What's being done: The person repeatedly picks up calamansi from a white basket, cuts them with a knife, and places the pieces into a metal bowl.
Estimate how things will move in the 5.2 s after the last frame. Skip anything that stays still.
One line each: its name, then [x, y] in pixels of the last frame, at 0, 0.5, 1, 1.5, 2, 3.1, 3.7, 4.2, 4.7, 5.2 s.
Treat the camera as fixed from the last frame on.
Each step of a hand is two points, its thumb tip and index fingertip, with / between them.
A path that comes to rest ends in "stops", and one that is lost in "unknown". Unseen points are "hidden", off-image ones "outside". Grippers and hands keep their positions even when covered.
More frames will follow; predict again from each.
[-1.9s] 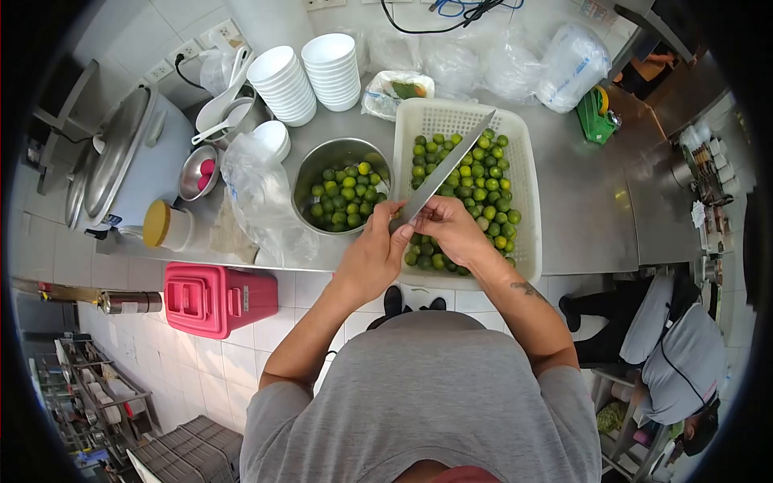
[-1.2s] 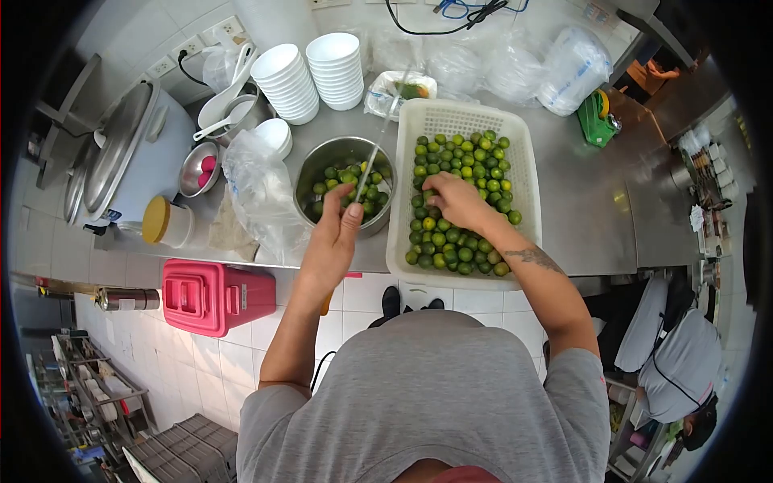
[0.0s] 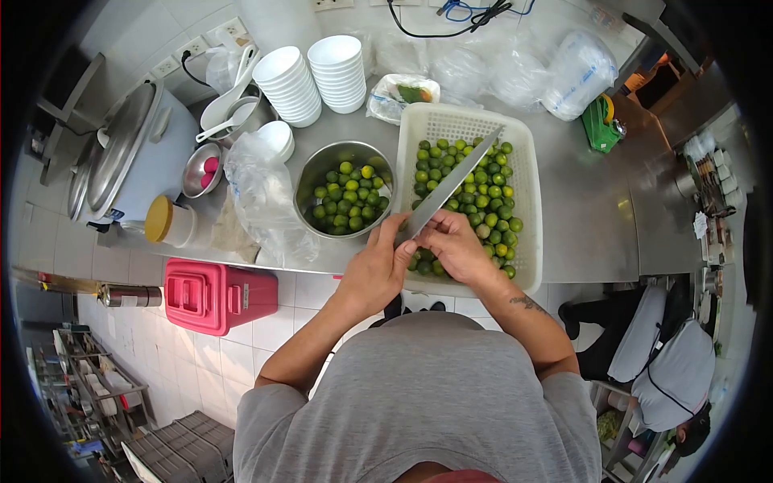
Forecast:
long kitchen knife: [443, 192] [374, 151] [428, 183] [450, 211] [445, 186] [372, 149] [449, 205] [452, 190] [417, 171] [379, 157]
green calamansi: hidden hidden hidden hidden hidden hidden [452, 188] [422, 208] hidden hidden
left hand: [410, 243]/[402, 215] [357, 202]/[341, 182] [394, 238]/[390, 204] [413, 256]/[405, 222] [408, 240]/[400, 210] [352, 200]/[343, 196] [414, 247]/[407, 221] [414, 243]/[408, 207] [386, 222]/[377, 206] [357, 211]/[348, 191]
right hand: [418, 231]/[405, 218] [441, 198]/[434, 185] [458, 191]/[444, 177] [463, 198]/[455, 181] [409, 233]/[404, 222] [483, 205]/[478, 193] [462, 192]/[451, 177] [425, 219]/[419, 203] [428, 208]/[425, 189] [471, 186]/[472, 176]

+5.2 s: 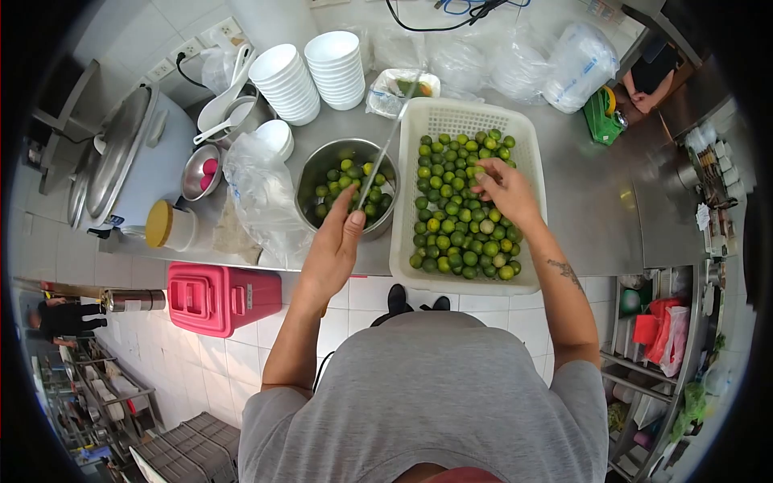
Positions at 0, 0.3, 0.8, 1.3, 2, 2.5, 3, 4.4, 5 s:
long kitchen knife: [382, 155] [438, 193] [448, 185] [433, 152] [374, 150] [439, 186] [468, 205] [374, 152] [424, 173]
green calamansi: [479, 173] [449, 176] [422, 198] hidden hidden hidden hidden hidden hidden
left hand: [361, 210]/[351, 190] [404, 240]/[395, 209] [409, 239]/[403, 202] [401, 204]/[392, 188] [345, 204]/[345, 198] [402, 246]/[402, 233] [436, 260]/[421, 227] [350, 206]/[341, 190] [393, 222]/[387, 197]
right hand: [476, 181]/[476, 171] [455, 190]/[445, 170] [427, 205]/[423, 191] [402, 199]/[402, 192] [437, 215]/[436, 207] [464, 194]/[447, 180] [467, 197]/[457, 187] [492, 144]/[496, 137] [460, 152]/[449, 143]

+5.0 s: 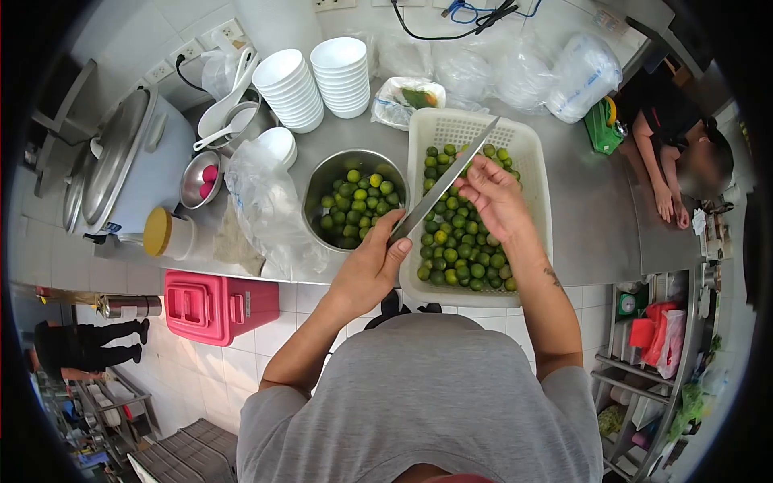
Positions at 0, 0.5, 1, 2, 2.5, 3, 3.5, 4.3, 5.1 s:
long kitchen knife: [438, 190] [437, 177] [399, 167] [435, 207] [418, 188] [382, 161] [419, 181] [438, 181] [389, 166]
green calamansi: [463, 170] [412, 195] hidden hidden hidden hidden hidden hidden hidden
green calamansi: hidden hidden hidden [431, 194] [385, 220] hidden hidden hidden hidden
green calamansi: hidden hidden hidden hidden hidden hidden [440, 177] [402, 219] hidden
left hand: [408, 240]/[400, 212] [405, 236]/[393, 204] [372, 222]/[363, 198] [400, 257]/[386, 219] [386, 254]/[375, 219] [356, 218]/[347, 216] [388, 237]/[378, 213] [405, 244]/[395, 219] [365, 228]/[357, 217]
right hand: [472, 168]/[461, 158] [422, 197]/[417, 195] [413, 198]/[409, 186] [441, 196]/[431, 180] [392, 226]/[386, 218] [446, 161]/[442, 148] [444, 180]/[433, 165] [405, 230]/[401, 225] [466, 158]/[457, 151]

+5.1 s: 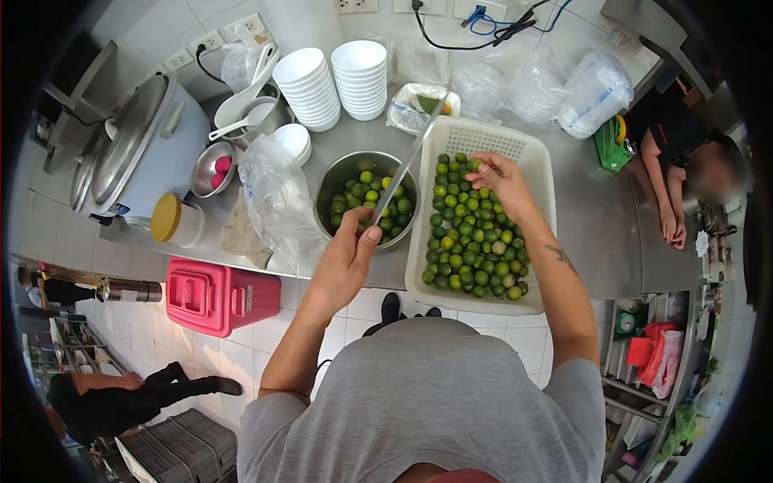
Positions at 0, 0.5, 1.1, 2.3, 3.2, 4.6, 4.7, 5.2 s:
long kitchen knife: [403, 168] [440, 210] [430, 200] [412, 200] [413, 168] [453, 202] [454, 190] [415, 168]
green calamansi: [473, 164] [442, 193] hidden hidden hidden hidden hidden hidden
green calamansi: hidden hidden hidden hidden hidden [440, 196] [423, 203] hidden
left hand: [376, 226]/[369, 216] [406, 260]/[396, 232] [396, 254]/[385, 233] [381, 253]/[372, 225] [381, 221]/[368, 215] [415, 254]/[404, 215] [414, 249]/[404, 216] [390, 223]/[377, 208]
right hand: [477, 167]/[469, 160] [448, 202]/[441, 186] [400, 244]/[390, 234] [406, 205]/[400, 199] [381, 222]/[375, 216] [446, 206]/[437, 191] [434, 214]/[423, 199] [397, 221]/[388, 214]

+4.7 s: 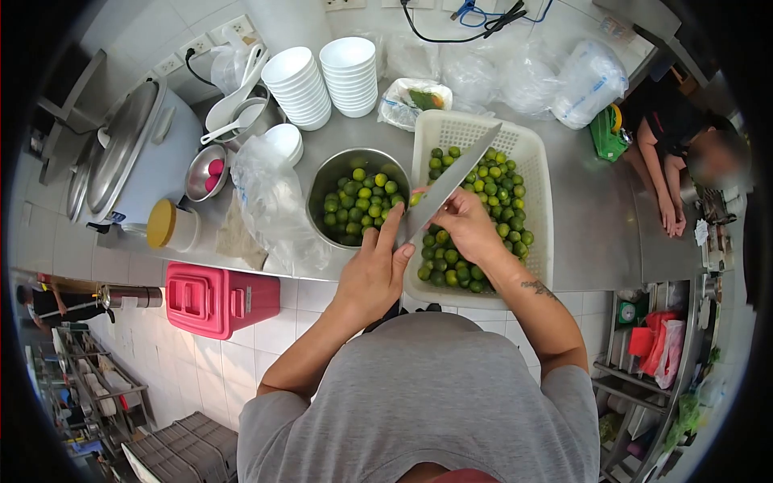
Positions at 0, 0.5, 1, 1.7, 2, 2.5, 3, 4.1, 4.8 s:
long kitchen knife: [446, 185] [405, 164] [397, 161] [434, 199] [441, 198] [413, 172] [395, 173] [444, 191] [399, 165]
green calamansi: hidden hidden hidden [438, 190] [429, 194] [382, 197] hidden hidden hidden
left hand: [407, 246]/[396, 213] [381, 221]/[369, 206] [369, 221]/[356, 206] [401, 251]/[393, 224] [402, 259]/[392, 226] [381, 231]/[372, 204] [367, 227]/[353, 198] [409, 249]/[397, 217] [372, 221]/[357, 210]
right hand: [426, 210]/[415, 196] [389, 218]/[380, 211] [435, 195]/[430, 179] [447, 192]/[435, 182] [437, 197]/[429, 186] [389, 219]/[379, 212] [437, 186]/[446, 173] [427, 211]/[421, 200] [431, 174]/[424, 167]

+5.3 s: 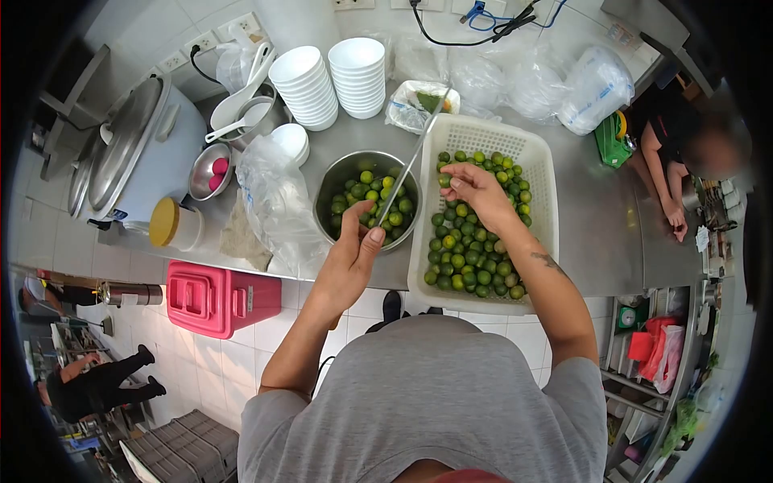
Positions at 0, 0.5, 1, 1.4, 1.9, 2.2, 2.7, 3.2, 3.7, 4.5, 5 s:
long kitchen knife: [408, 168] [454, 208] [438, 184] [411, 177] [400, 170] [419, 179] [430, 187] [456, 216] [462, 199] [405, 176] [409, 176]
green calamansi: [444, 180] [454, 193] [406, 211] hidden hidden hidden hidden hidden hidden hidden hidden
green calamansi: hidden hidden hidden hidden hidden [438, 221] [443, 203] [456, 201] [432, 215] hidden hidden
left hand: [378, 228]/[370, 205] [420, 256]/[408, 223] [406, 249]/[393, 215] [387, 232]/[374, 217] [374, 229]/[362, 221] [388, 236]/[382, 219] [395, 247]/[392, 223] [421, 268]/[412, 235] [425, 258]/[417, 224] [383, 232]/[372, 212] [381, 244]/[378, 223]
right hand: [449, 183]/[442, 175] [462, 197]/[455, 185] [414, 223]/[412, 213] [409, 216]/[403, 200] [439, 222]/[438, 212] [442, 226]/[439, 215] [452, 202]/[438, 193] [469, 205]/[459, 195] [440, 222]/[436, 211] [444, 251]/[442, 239] [456, 212]/[440, 198]

